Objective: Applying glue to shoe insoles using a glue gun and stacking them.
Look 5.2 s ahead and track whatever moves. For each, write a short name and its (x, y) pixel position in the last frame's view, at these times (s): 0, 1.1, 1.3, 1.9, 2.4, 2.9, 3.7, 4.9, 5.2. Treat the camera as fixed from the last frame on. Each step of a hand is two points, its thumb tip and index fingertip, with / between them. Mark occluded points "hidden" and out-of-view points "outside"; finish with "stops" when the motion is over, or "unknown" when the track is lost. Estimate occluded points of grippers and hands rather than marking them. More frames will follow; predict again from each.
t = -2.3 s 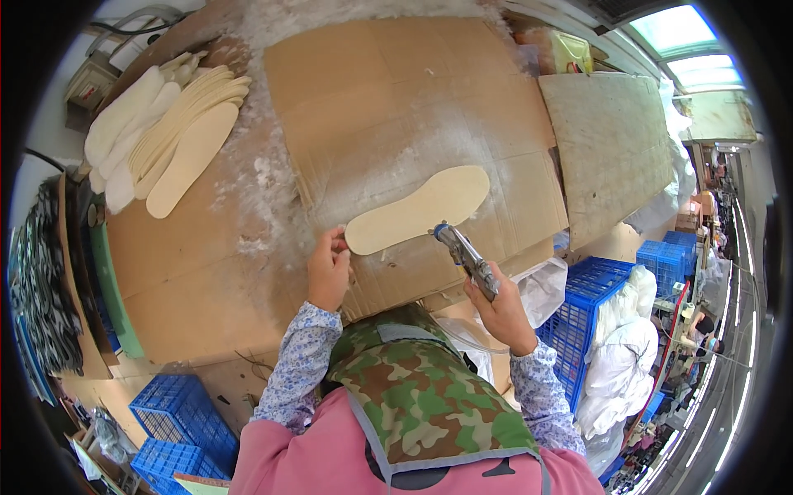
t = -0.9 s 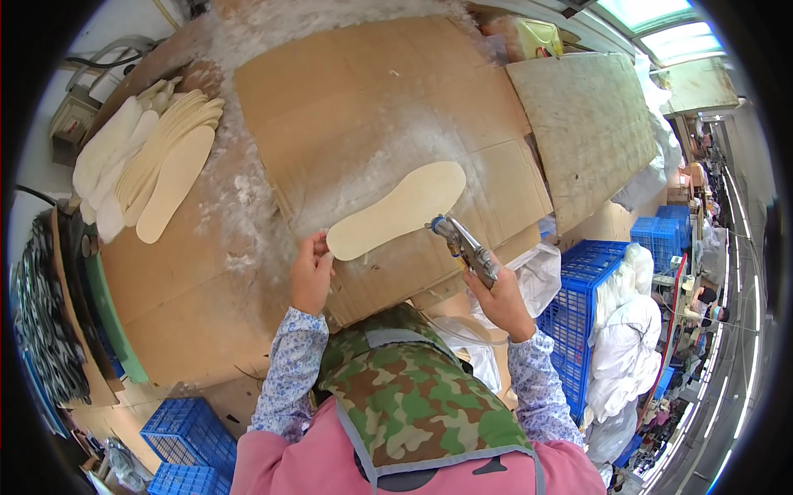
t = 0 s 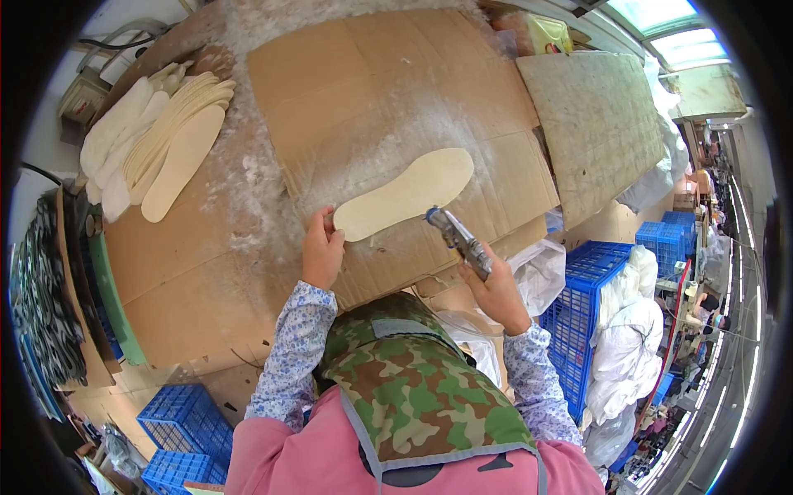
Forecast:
metal glue spray gun: (461, 241) (434, 228) (437, 235) (492, 264) (448, 270) (404, 266) (452, 229) (499, 189) (485, 216)
cream insole: (405, 196) (185, 280) stops
cream insole: (183, 161) (183, 161) (183, 161) (276, 158) (400, 194) (406, 195) (405, 197) stops
left hand: (338, 231)/(333, 211) (166, 340)/(153, 329) (158, 263)/(143, 253) (245, 189)/(247, 160) (332, 246)/(329, 224) (332, 248)/(330, 226) stops
right hand: (462, 268)/(467, 254) (437, 265)/(431, 247) (440, 274)/(435, 256) (478, 295)/(477, 280) (453, 300)/(452, 277) (419, 295)/(420, 274) (459, 257)/(462, 242) (500, 213)/(504, 201) (487, 240)/(492, 229)

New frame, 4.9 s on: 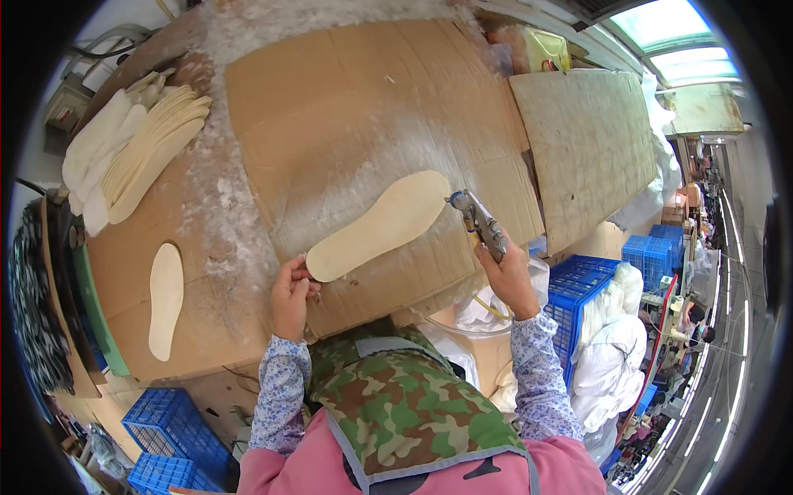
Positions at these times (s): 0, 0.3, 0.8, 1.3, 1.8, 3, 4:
metal glue spray gun: (481, 223) (465, 250) (426, 285) (399, 303) (436, 280) (435, 301) (387, 308)
cream insole: (379, 226) (380, 224) (382, 223) (379, 219) (222, 284) (181, 301) (181, 301)
cream insole: (155, 168) (155, 168) (155, 168) (155, 168) (155, 168) (154, 173) (376, 215)
left hand: (304, 280)/(304, 258) (304, 281)/(304, 256) (305, 282)/(305, 255) (313, 270)/(309, 248) (177, 353)/(165, 324) (116, 222)/(108, 219) (304, 273)/(294, 249)
right hand: (480, 248)/(485, 235) (466, 276)/(471, 264) (431, 313)/(435, 297) (404, 338)/(406, 316) (431, 316)/(429, 294) (429, 332)/(429, 316) (400, 338)/(399, 312)

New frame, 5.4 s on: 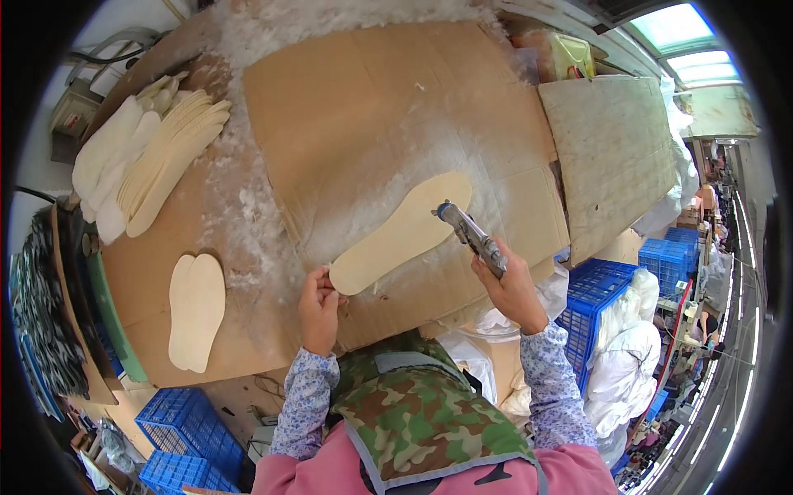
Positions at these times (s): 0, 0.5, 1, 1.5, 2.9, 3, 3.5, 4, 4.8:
metal glue spray gun: (472, 236) (497, 227) (463, 279) (413, 329) (460, 280) (457, 287) (475, 306) (473, 315) (487, 278)
cream insole: (403, 233) (398, 234) (401, 233) (406, 229) (214, 322) stops
cream insole: (172, 177) (172, 177) (172, 177) (172, 177) (172, 177) (172, 177) (164, 206) (403, 214) (405, 217)
left hand: (334, 291)/(328, 268) (329, 293)/(324, 271) (331, 295)/(325, 268) (337, 289)/(332, 262) (173, 326)/(158, 311) (156, 273)/(140, 261) (144, 233)/(140, 211) (338, 252)/(331, 234) (328, 266)/(321, 243)
right hand: (477, 266)/(481, 249) (498, 254)/(503, 242) (469, 305)/(472, 290) (425, 349)/(428, 332) (453, 313)/(451, 294) (451, 318)/(449, 299) (467, 335)/(469, 319) (469, 345)/(471, 325) (479, 314)/(485, 293)

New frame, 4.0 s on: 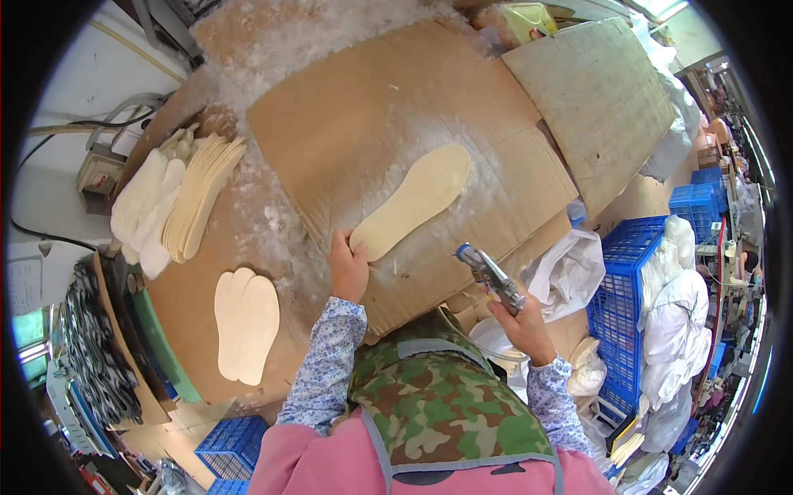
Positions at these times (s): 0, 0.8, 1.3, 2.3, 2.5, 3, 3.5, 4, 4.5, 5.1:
metal glue spray gun: (491, 276) (493, 236) (428, 267) (460, 206) (482, 185) (494, 204) (463, 243) (422, 282) (510, 225) (455, 236)
cream insole: (413, 202) (415, 204) (416, 204) (413, 209) (414, 206) (414, 204) (413, 204) (416, 203) (395, 218) (256, 340)
left hand: (359, 244)/(350, 229) (353, 259)/(344, 241) (355, 259)/(348, 240) (359, 259)/(351, 247) (360, 259)/(352, 247) (357, 259)/(351, 245) (358, 262)/(353, 242) (360, 256)/(357, 236) (353, 262)/(345, 234) (259, 399)/(246, 385)
right hand: (493, 307)/(491, 287) (494, 272)/(495, 250) (445, 294)/(439, 267) (469, 231)/(470, 216) (488, 209)/(490, 196) (498, 227)/(502, 220) (471, 270)/(473, 256) (435, 303)/(435, 288) (506, 259)/(506, 246) (463, 265)/(456, 251)

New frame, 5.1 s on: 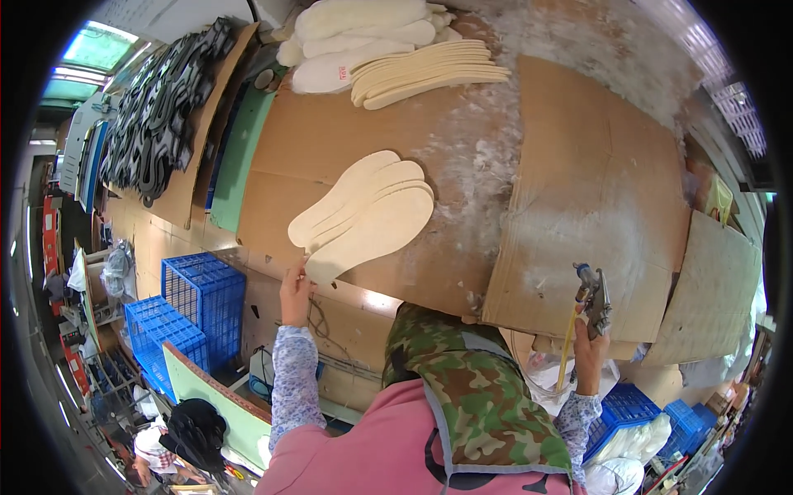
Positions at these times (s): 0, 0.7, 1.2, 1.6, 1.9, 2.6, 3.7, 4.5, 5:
metal glue spray gun: (593, 299) (595, 325) (582, 318) (588, 343) (579, 337) (569, 311) (566, 301) (578, 328) (599, 343)
cream insole: (374, 233) (406, 232) stops
cream insole: hidden hidden hidden hidden (438, 74) (430, 112) (392, 97) (420, 110) (577, 202)
stack of cream insoles: (424, 72) (424, 72) (424, 72) (424, 72) (454, 63) (446, 92) (400, 73) (432, 78) (416, 83)
left hand: (307, 280)/(307, 257) (375, 107)/(370, 95) (355, 97)/(345, 76) (392, 80)/(408, 41) (393, 79)/(414, 38) (392, 119)/(406, 84) (384, 105)/(386, 80) (378, 90)/(375, 76) (525, 180)/(535, 165)
right hand: (581, 323)/(585, 309) (578, 344)/(584, 331) (570, 350)/(581, 336) (571, 358)/(585, 347) (565, 352)/(579, 342) (555, 331)/(570, 318) (559, 333)/(571, 318) (564, 345)/(577, 333) (583, 361)/(592, 350)

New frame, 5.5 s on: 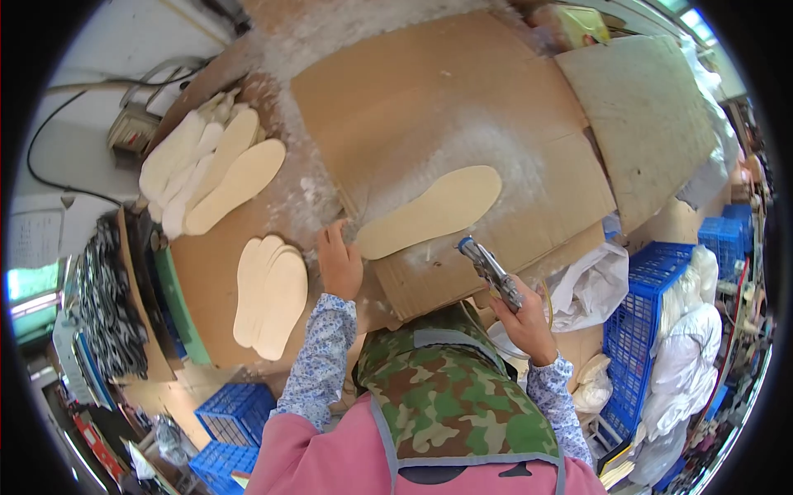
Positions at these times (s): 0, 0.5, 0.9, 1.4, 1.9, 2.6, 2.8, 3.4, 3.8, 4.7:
metal glue spray gun: (491, 271) (414, 282) (427, 267) (480, 238) (524, 226) (474, 265) (451, 274) (421, 292) (436, 287) (541, 220)
left hand: (350, 245)/(346, 221) (363, 257)/(356, 242) (368, 258)/(359, 237) (363, 258)/(356, 236) (360, 259)/(354, 238) (351, 252)/(353, 235) (352, 251)/(355, 234) (347, 246)/(358, 235) (347, 246)/(357, 235) (357, 264)/(348, 240)
right hand: (495, 301)/(493, 280) (429, 305)/(428, 286) (440, 291)/(440, 273) (484, 266)/(488, 249) (522, 251)/(527, 239) (479, 291)/(484, 280) (458, 299)/(462, 284) (432, 316)/(434, 297) (447, 313)/(448, 294) (538, 247)/(540, 236)

